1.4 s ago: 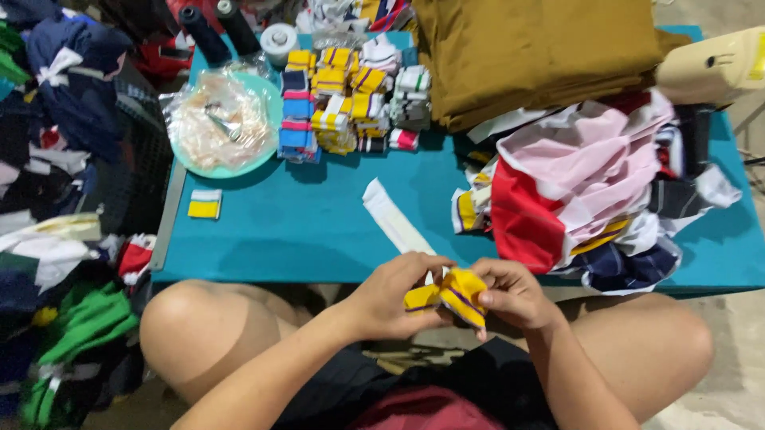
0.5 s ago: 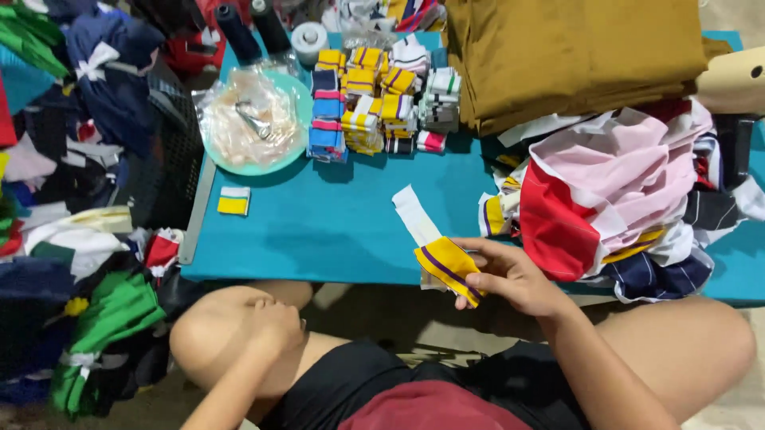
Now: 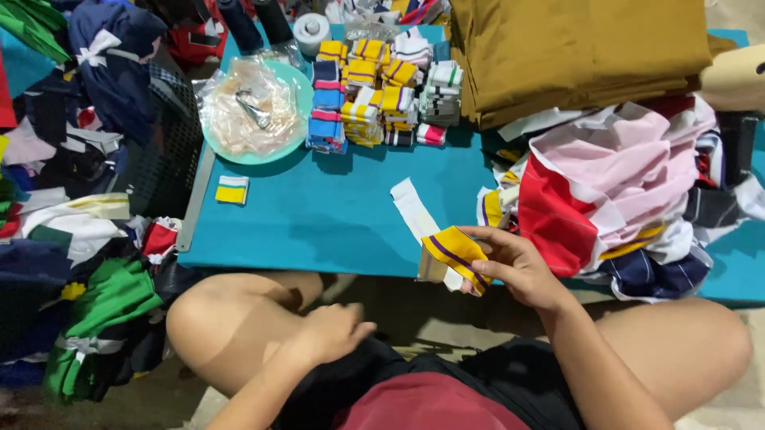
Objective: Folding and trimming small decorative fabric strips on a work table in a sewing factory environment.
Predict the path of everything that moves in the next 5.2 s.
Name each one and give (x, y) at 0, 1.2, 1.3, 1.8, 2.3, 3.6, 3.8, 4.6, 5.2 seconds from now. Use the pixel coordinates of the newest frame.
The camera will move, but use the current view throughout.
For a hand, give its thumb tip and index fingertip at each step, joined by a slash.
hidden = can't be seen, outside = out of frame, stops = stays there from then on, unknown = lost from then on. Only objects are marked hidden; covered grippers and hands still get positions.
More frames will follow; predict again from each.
yellow fabric strip with purple stripe and white ends: (452, 253) (450, 283) (453, 287) (456, 290) (458, 284) (456, 253) (465, 250) (431, 243) (435, 249)
left hand: (372, 325)/(354, 329) (430, 274)/(458, 258) (433, 272)/(460, 258) (438, 269)/(469, 259) (446, 261)/(473, 249) (447, 230)/(463, 216) (474, 233)/(491, 217) (362, 212)/(368, 194) (369, 254)/(381, 225)
right hand: (476, 267)/(458, 231) (464, 283)/(439, 256) (464, 284)/(440, 256) (462, 288)/(439, 250) (465, 287)/(446, 248) (462, 266)/(454, 233) (458, 263)/(446, 246) (500, 268)/(496, 241) (526, 267)/(524, 247)

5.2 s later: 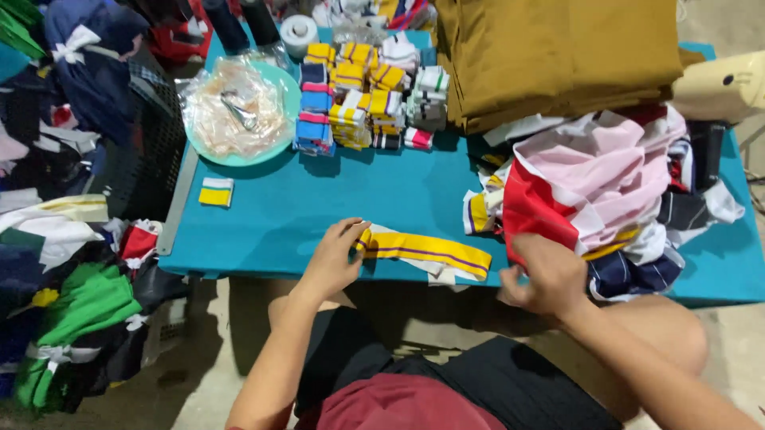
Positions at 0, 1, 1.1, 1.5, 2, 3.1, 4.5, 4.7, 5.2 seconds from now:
yellow fabric strip with purple stripe and white ends: (422, 251) (429, 253) (396, 245) (392, 246) (424, 237) (430, 222) (421, 243) (423, 242) (418, 249)
left hand: (356, 256)/(368, 227) (429, 258)/(440, 241) (442, 270)/(457, 248) (443, 256)/(452, 248) (415, 231)/(429, 211) (390, 215)/(405, 201) (403, 222)/(417, 234) (403, 223)/(417, 235) (393, 224)/(407, 237)
right hand: (510, 269)/(509, 249) (474, 262)/(469, 251) (470, 260)/(467, 244) (465, 258)/(470, 255) (457, 253)/(462, 231) (463, 243)/(459, 240) (474, 295)/(475, 294) (455, 258)/(458, 240) (452, 237)/(456, 239)

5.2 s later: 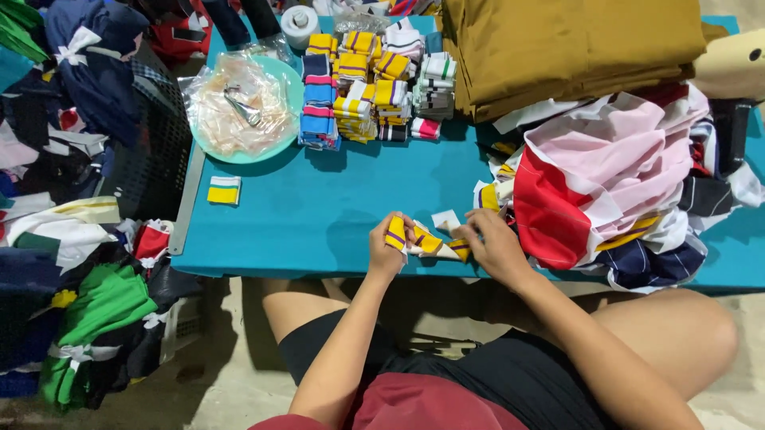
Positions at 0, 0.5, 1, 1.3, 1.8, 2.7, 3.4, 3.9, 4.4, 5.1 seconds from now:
yellow fabric strip with purple stripe and white ends: (427, 241) (436, 235) (441, 241) (448, 238) (447, 239) (441, 230) (435, 238) (450, 239) (441, 234) (445, 234)
left hand: (400, 216)/(415, 230) (408, 218)/(418, 234) (410, 219)/(414, 238) (416, 222)/(419, 234) (418, 221)/(417, 238) (415, 213)/(416, 217) (405, 245)/(406, 237) (420, 259)/(451, 239) (426, 230)/(433, 196) (429, 221)/(443, 218)
right hand: (461, 228)/(466, 229) (482, 218)/(484, 188) (503, 227)/(516, 189) (503, 224)/(508, 193) (511, 227)/(513, 190) (505, 221)/(511, 214) (481, 230)/(486, 234) (488, 231)/(486, 230) (477, 239)/(468, 227) (478, 234)/(472, 213)

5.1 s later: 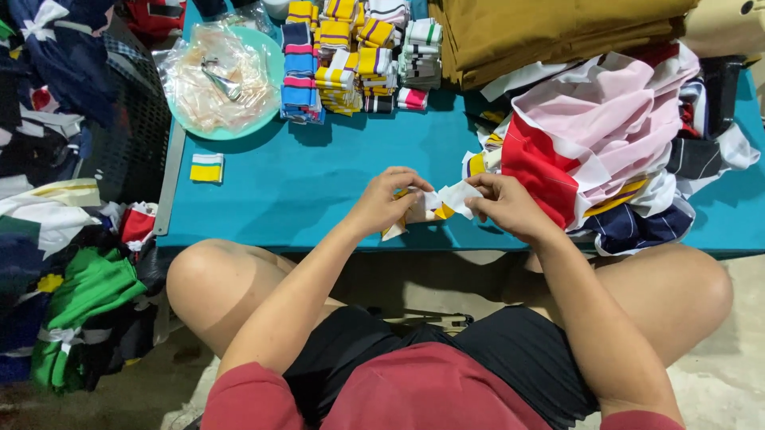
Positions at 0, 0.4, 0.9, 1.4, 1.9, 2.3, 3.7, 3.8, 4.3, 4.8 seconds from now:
yellow fabric strip with purple stripe and white ends: (435, 205) (429, 212) (432, 217) (427, 218) (428, 214) (430, 215) (470, 183) (468, 178) (453, 176) (435, 192)
left hand: (419, 193)/(433, 189) (432, 204)/(447, 178) (442, 230)/(444, 173) (437, 211)/(441, 208) (440, 200)/(439, 197) (442, 202)/(440, 203) (423, 203)/(422, 201) (410, 188)/(410, 192) (372, 150)/(371, 157) (468, 233)/(465, 202)
right hand: (469, 205)/(462, 184) (453, 219)/(436, 200) (443, 226)/(431, 179) (449, 215)/(445, 188) (445, 208)/(446, 199) (453, 194)/(445, 201) (594, 145)/(599, 140) (591, 147)/(595, 142) (566, 151)/(567, 147) (481, 192)/(482, 190)

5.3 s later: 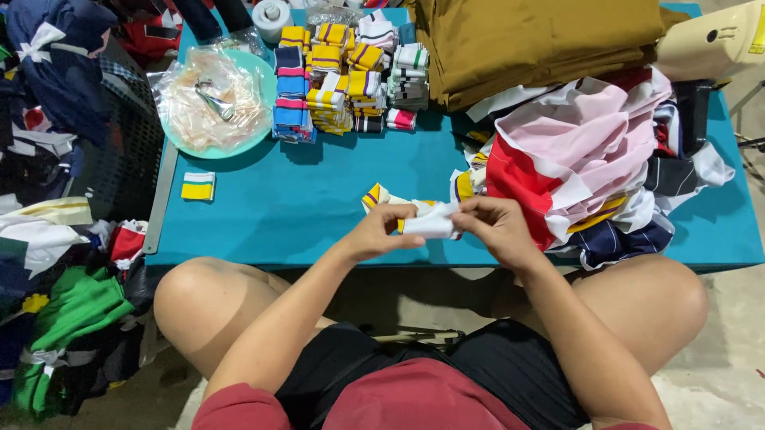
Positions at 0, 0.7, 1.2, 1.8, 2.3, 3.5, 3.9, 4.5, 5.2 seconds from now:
yellow fabric strip with purple stripe and white ends: (421, 217) (436, 211) (470, 188) (460, 165) (433, 173) (396, 194) (401, 181) (387, 217) (378, 220)
left hand: (426, 240)/(411, 238) (383, 227)/(377, 233) (338, 205)/(342, 209) (312, 163)/(309, 167) (304, 169)/(293, 156) (286, 184)/(280, 176) (274, 188)/(287, 184) (432, 230)/(436, 191) (435, 225)/(433, 220)
right hand: (448, 220)/(447, 217) (533, 180)/(536, 175) (641, 158)/(648, 156) (620, 159)/(628, 158) (580, 170)/(579, 167) (514, 179)/(511, 182) (528, 166)/(523, 163) (467, 220)/(456, 219) (450, 220)/(442, 214)

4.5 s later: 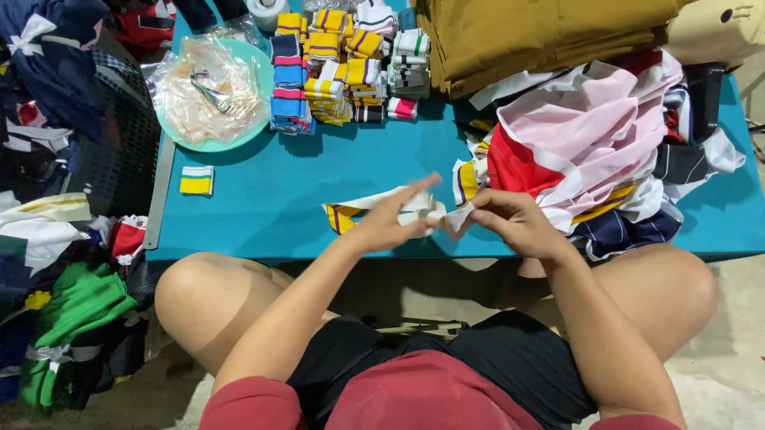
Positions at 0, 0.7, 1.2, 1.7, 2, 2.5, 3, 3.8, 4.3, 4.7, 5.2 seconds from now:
yellow fabric strip with purple stripe and white ends: (388, 210) (380, 213) (379, 212) (379, 214) (415, 220) (478, 202) (485, 178) (451, 176) (445, 179) (404, 192) (426, 195)
left hand: (435, 222)/(439, 183) (438, 217)/(436, 212) (435, 216)/(433, 213) (438, 224)/(440, 209) (430, 213)/(437, 220) (413, 222)/(412, 219) (343, 194)/(358, 192) (308, 191)/(319, 199) (312, 196)/(311, 212) (316, 174)/(339, 161) (405, 210)/(419, 178)
right hand: (471, 212)/(459, 211) (454, 212)/(445, 206) (447, 215)/(440, 209) (453, 214)/(443, 206) (485, 197)/(480, 190) (605, 154)/(609, 150) (631, 144)/(637, 138) (598, 145)/(603, 143) (585, 149)/(591, 144) (530, 154)/(543, 134) (416, 219)/(419, 195)

